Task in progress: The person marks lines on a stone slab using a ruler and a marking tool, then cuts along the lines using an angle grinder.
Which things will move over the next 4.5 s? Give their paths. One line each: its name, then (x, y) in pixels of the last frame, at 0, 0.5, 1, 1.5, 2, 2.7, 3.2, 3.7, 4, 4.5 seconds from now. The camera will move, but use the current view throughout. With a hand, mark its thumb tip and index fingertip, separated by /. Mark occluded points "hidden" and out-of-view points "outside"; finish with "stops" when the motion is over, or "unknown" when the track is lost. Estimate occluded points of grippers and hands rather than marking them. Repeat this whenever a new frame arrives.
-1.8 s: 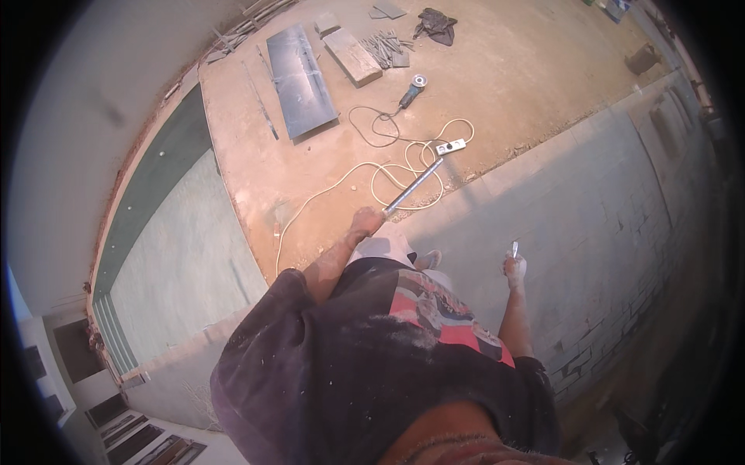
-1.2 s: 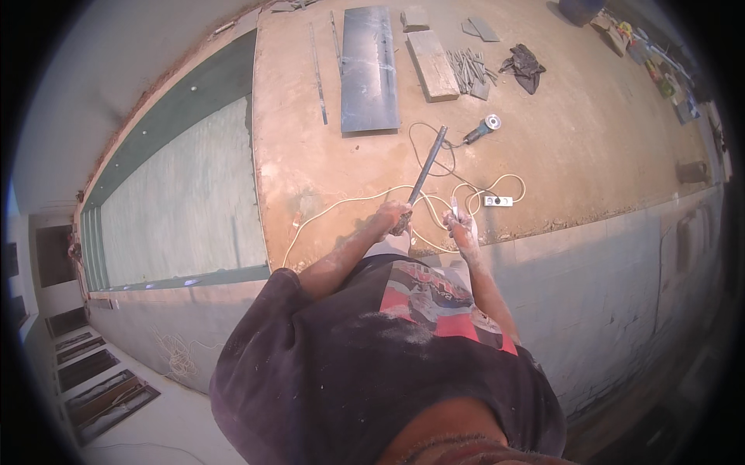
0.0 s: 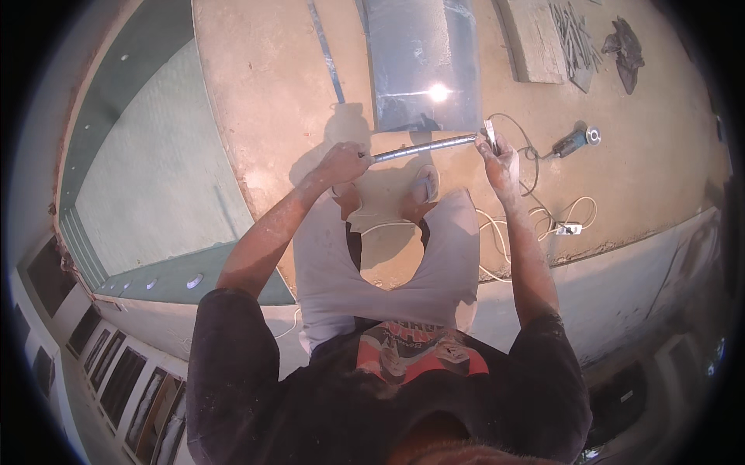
tape measure: (417, 149) (402, 116) (403, 120) (404, 122) (404, 122) (406, 123) stops
small silver marking tool: (490, 133) (452, 111) (450, 116) (444, 122) (451, 123) (454, 123) (456, 124) (459, 122) (463, 132) (456, 135)
left hand: (371, 159)/(364, 161) (366, 116)/(364, 119) (371, 121)/(366, 124) (375, 121)/(369, 123) (371, 121)/(367, 123) (372, 123)/(369, 123) (373, 123)/(366, 127) stops
right hand: (479, 141)/(482, 140) (445, 117)/(449, 120) (444, 120)/(449, 120) (440, 129)/(442, 119) (448, 128)/(449, 118) (451, 128)/(452, 118) (453, 128)/(455, 119) (454, 132)/(459, 120) (463, 137)/(465, 134) (455, 141)/(458, 138)

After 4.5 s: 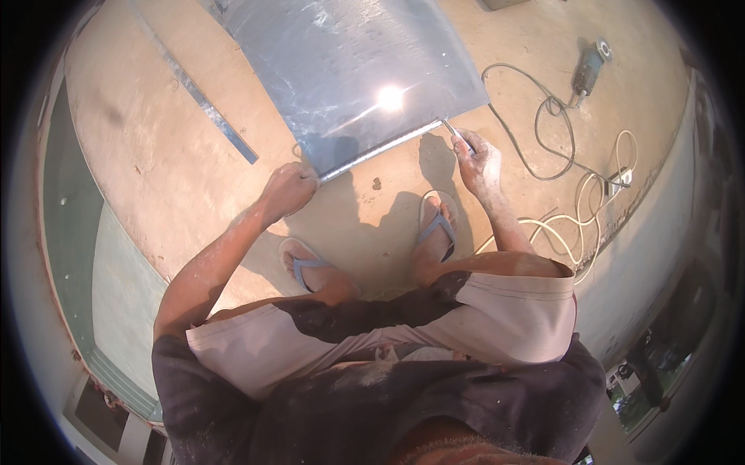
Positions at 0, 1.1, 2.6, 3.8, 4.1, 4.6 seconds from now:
small silver marking tool: (453, 130) (449, 138) (445, 144) (452, 136) (446, 139) (445, 140)
left hand: (313, 181)/(308, 190) (310, 186)/(304, 198) stops
right hand: (456, 140)/(456, 134) (445, 139)/(447, 133) (442, 147)/(441, 145) (450, 140)/(450, 139) (448, 144)/(448, 143) (446, 144)/(445, 141)

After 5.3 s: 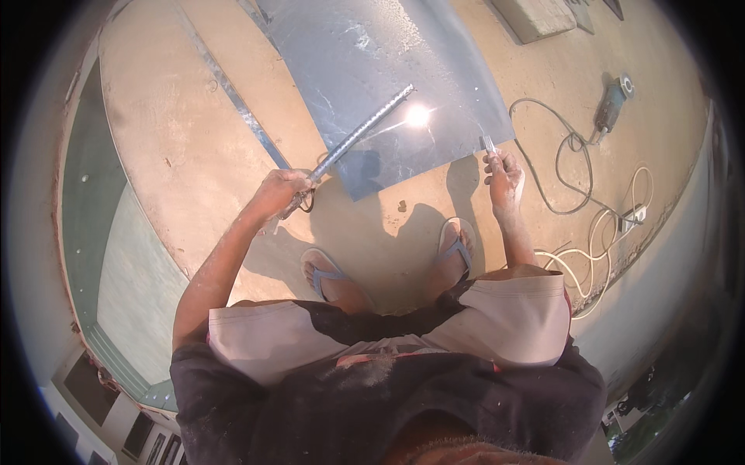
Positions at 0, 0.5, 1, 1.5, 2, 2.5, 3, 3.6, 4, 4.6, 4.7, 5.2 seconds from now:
tape measure: (353, 138) (345, 75) (331, 81) (116, 184) hidden hidden outside stops
small silver marking tool: (489, 145) (488, 135) (494, 150) (591, 311) (519, 272) outside outside outside outside stops
left hand: (309, 181)/(311, 190) (324, 127)/(332, 130) (294, 130)/(295, 143) (120, 295)/(132, 310) unknown
right hand: (491, 154)/(486, 156) (490, 141)/(483, 143) (499, 153)/(494, 155) (594, 315)/(590, 320) (512, 271)/(517, 280) outside outside outside outside outside stops

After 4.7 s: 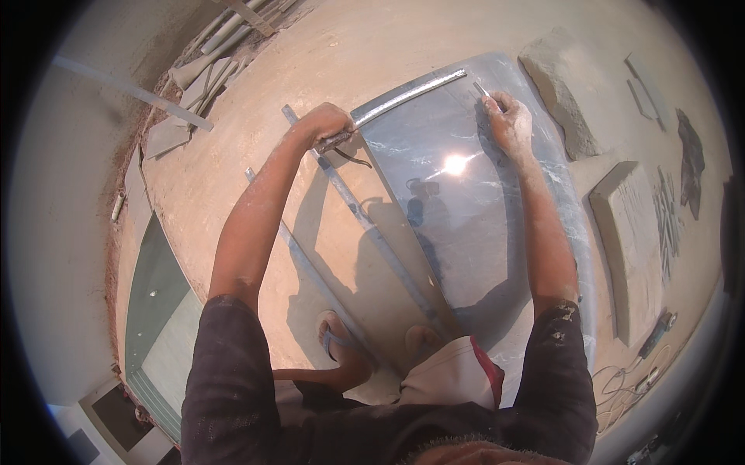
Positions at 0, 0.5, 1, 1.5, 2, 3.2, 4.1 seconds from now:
tape measure: (400, 99) (398, 101) (396, 102) (394, 101) (396, 101) (284, 171) hidden
small silver marking tool: (482, 92) (475, 80) (471, 79) (468, 75) (468, 77) (439, 280) (469, 295)
left hand: (350, 129)/(349, 135) (348, 128)/(349, 133) (346, 129)/(344, 136) (346, 130)/(345, 137) (347, 130)/(347, 137) (292, 167)/(283, 182) (504, 152)/(509, 110)
right hand: (487, 99)/(489, 97) (481, 87)/(482, 86) (478, 85)/(478, 86) (477, 84)/(477, 84) (476, 84)/(476, 83) (439, 291)/(441, 291) (467, 304)/(468, 303)

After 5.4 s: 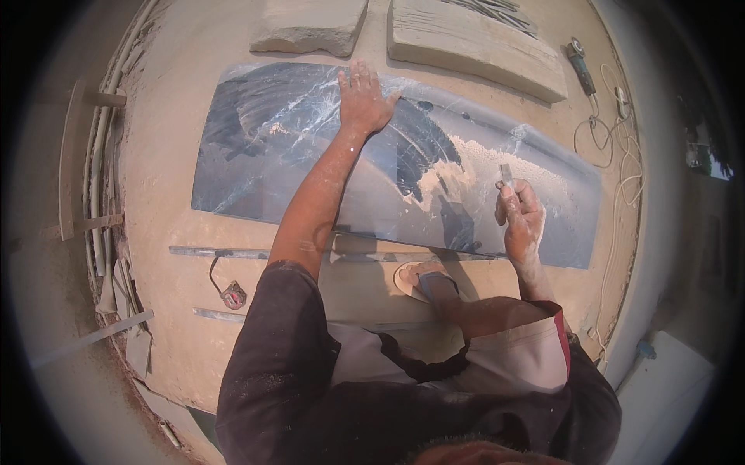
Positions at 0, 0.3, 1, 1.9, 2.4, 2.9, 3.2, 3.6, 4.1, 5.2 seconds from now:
small silver marking tool: (506, 176) (556, 216) (470, 139) (636, 262) (563, 274) (563, 271) (563, 271) (564, 271) (562, 272) hidden
left hand: (398, 93)/(369, 64) (517, 290)/(536, 267) (258, 180)/(231, 162) (517, 147)/(501, 114) (544, 276)/(561, 262) (584, 201)/(588, 176) (578, 269)/(591, 260) (579, 215)/(586, 190) (453, 193)/(449, 155) (284, 226)/(268, 242)
right hand: (504, 188)/(497, 187) (547, 225)/(537, 220) (463, 161)/(469, 144) (631, 252)/(628, 250) (563, 270)/(558, 275) (564, 269)/(558, 274) (566, 270)/(561, 273) (566, 268)/(559, 274) (563, 268)/(562, 273) (531, 273)/(534, 261)

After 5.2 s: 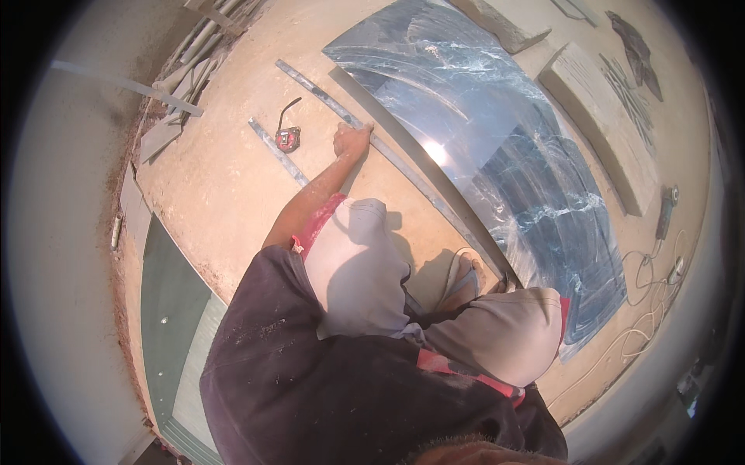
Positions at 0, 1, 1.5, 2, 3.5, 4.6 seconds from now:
small silver marking tool: hidden hidden hidden (591, 271) (596, 333) (597, 334)
long metal straightedge: (410, 174) (478, 165) (525, 176) (530, 190) (527, 241) (518, 236)
left hand: (371, 126)/(345, 130) (430, 76)/(401, 76) (469, 77)/(456, 88) (472, 78)/(452, 82) (425, 56)/(415, 59) (434, 60)/(425, 63)
right hand: (523, 326)/(530, 320) (564, 308)/(571, 297) (587, 281)/(593, 271) (588, 278)/(595, 269) (594, 328)/(591, 328) (595, 329)/(590, 329)

